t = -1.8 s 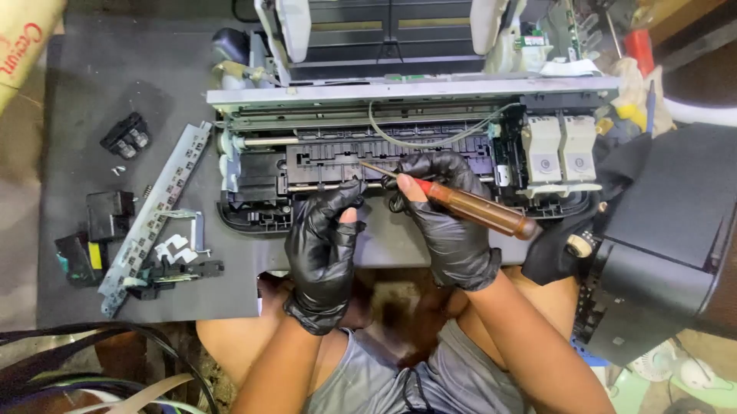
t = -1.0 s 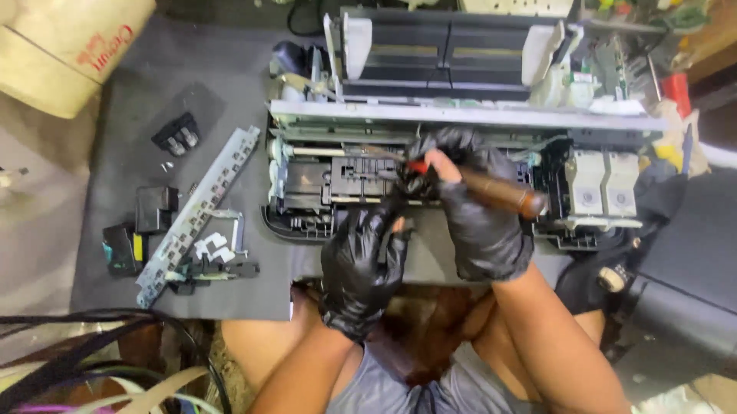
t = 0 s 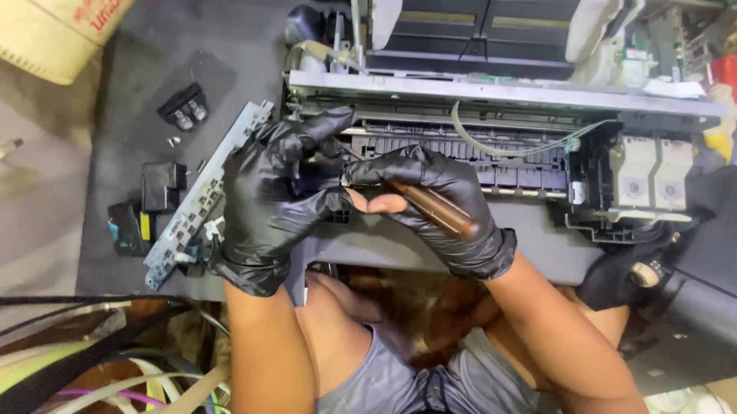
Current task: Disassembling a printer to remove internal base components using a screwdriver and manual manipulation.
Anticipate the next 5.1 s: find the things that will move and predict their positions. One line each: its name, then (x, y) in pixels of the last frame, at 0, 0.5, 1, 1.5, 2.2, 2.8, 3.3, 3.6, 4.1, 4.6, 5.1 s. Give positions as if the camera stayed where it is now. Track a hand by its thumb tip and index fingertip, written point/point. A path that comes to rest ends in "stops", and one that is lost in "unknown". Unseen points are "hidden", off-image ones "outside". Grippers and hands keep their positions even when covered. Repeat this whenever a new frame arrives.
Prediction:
screwdriver with brown handle and red collar: (408, 193) (400, 212) (416, 221) (432, 209) (399, 170) (378, 166) (384, 164) (371, 178) (318, 197) (318, 173) (317, 183)
left hand: (343, 179)/(339, 118) (374, 197)/(333, 125) (369, 191)/(371, 150) (341, 155)/(324, 137) (293, 148)/(293, 115) (290, 162)/(280, 126) (297, 140)/(300, 120) (308, 139)/(310, 123) (334, 200)/(347, 155) (346, 191)/(317, 154) (333, 197)/(335, 154)
right hand: (381, 216)/(377, 175) (370, 235)/(381, 193) (379, 198)/(383, 205) (402, 194)/(402, 197) (358, 165)/(393, 204) (334, 169)/(354, 185) (337, 176)/(370, 197) (329, 180)/(371, 195) (305, 202)/(293, 198) (359, 188)/(356, 168) (364, 215)/(325, 172)

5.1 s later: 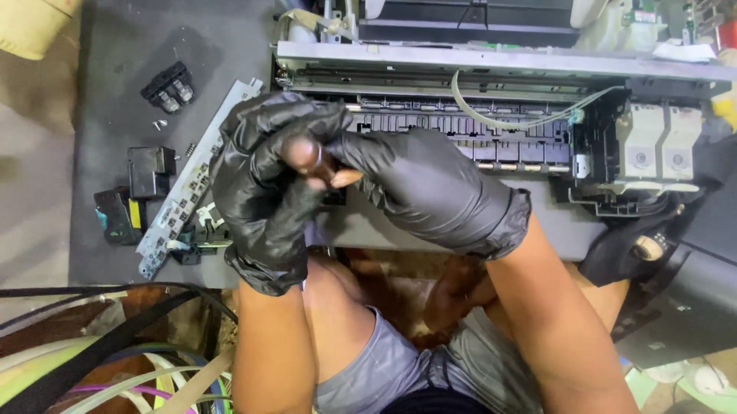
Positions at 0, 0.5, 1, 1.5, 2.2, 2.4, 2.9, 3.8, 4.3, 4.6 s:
screwdriver with brown handle and red collar: (312, 162) (334, 159) (485, 136) (490, 157) stops
left hand: (331, 177)/(330, 128) (338, 194)/(309, 146) (268, 120)/(260, 107) (306, 176)/(324, 156) (304, 172)/(331, 140) (316, 185)/(332, 151) (312, 149)/(294, 142) (297, 185)/(271, 163) (252, 170)/(240, 210) (289, 184)/(255, 153)
right hand: (363, 196)/(320, 150) (379, 192)/(333, 142) (466, 142)/(472, 100) (486, 164)/(484, 166) (471, 163)/(477, 151) (478, 160)/(487, 134) (480, 158)/(492, 125) (481, 162)/(487, 142) (481, 161)/(491, 135) (478, 160)/(486, 135)

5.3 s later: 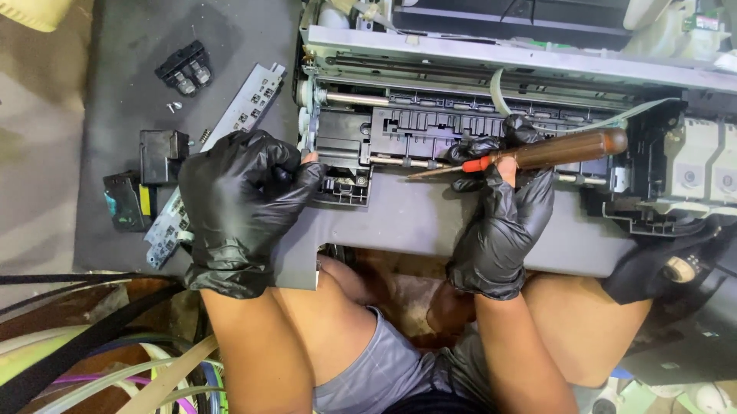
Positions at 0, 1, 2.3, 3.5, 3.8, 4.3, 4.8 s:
screwdriver with brown handle and red collar: (516, 159) (515, 166) (512, 167) (509, 168) (510, 170) (417, 144) (401, 133)
left hand: (250, 172)/(264, 153) (298, 165)/(262, 151) (306, 192)/(343, 136) (340, 140)/(303, 132) (332, 159)/(335, 134) (336, 185)/(342, 130) (333, 179)/(340, 134)
right hand: (505, 163)/(517, 138) (504, 173)/(514, 159) (501, 171)/(513, 138) (497, 172)/(508, 146) (500, 179)/(508, 157) (404, 169)/(404, 141) (384, 164)/(377, 136)

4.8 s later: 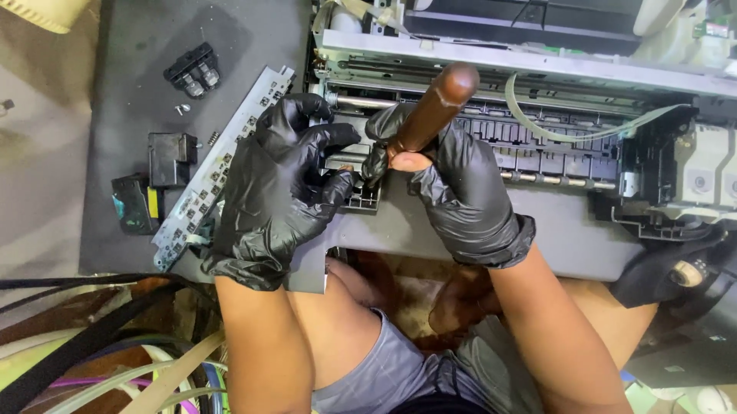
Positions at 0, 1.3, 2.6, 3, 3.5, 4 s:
screwdriver with brown handle and red collar: (415, 131) (357, 150) (359, 134) (352, 153) (358, 175) (348, 157)
left hand: (341, 178)/(350, 132) (396, 186)/(333, 117) (412, 159)/(349, 88) (384, 161)/(351, 99) (387, 187)/(350, 116) (376, 181)/(341, 101)
right hand: (397, 163)/(390, 135) (370, 186)/(379, 131) (406, 188)/(381, 139) (389, 204)/(364, 150) (394, 200)/(374, 163) (392, 200)/(368, 151)

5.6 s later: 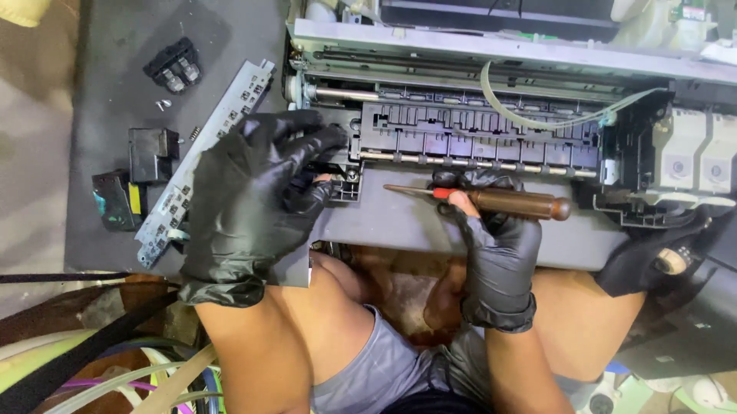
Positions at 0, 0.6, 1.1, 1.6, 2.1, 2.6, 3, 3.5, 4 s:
screwdriver with brown handle and red collar: (477, 199) (467, 201) (464, 202) (464, 201) (460, 207) (496, 200) (430, 189) (442, 174) (444, 173)
left hand: (321, 188)/(327, 136) (306, 145)/(311, 115) (287, 183)/(320, 123) (303, 141)/(298, 119) (313, 163)/(325, 131) (331, 153)/(330, 134) (323, 161)/(331, 131) (330, 159)/(333, 138) (347, 187)/(329, 112)
right hand: (456, 205)/(461, 199) (445, 210)/(457, 201) (439, 209)/(451, 201) (440, 209)/(451, 202) (435, 213)/(453, 205) (477, 204)/(490, 191) (388, 203)/(406, 178) (402, 190)/(423, 173) (403, 187)/(420, 173)

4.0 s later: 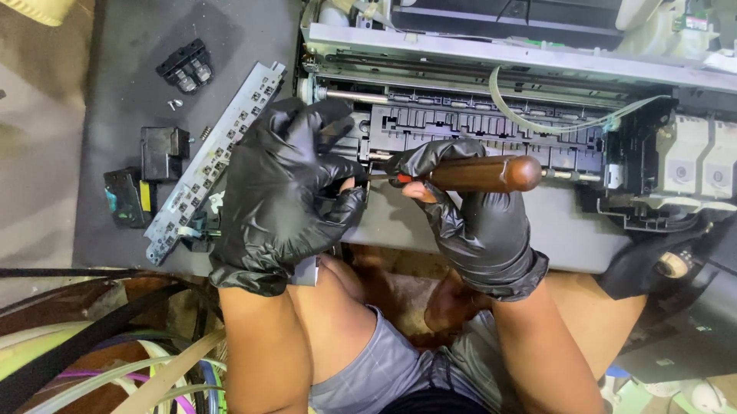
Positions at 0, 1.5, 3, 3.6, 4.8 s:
screwdriver with brown handle and red collar: (447, 175) (479, 234) (492, 211) (478, 211) (491, 197)
left hand: (351, 188)/(333, 114) (341, 175)/(314, 128) (351, 186)/(314, 128) (365, 183)/(355, 142) (412, 192)/(410, 191)
right hand: (406, 188)/(423, 175) (450, 250)/(477, 230) (475, 223)/(494, 200) (448, 227)/(480, 198) (543, 198)/(553, 145)

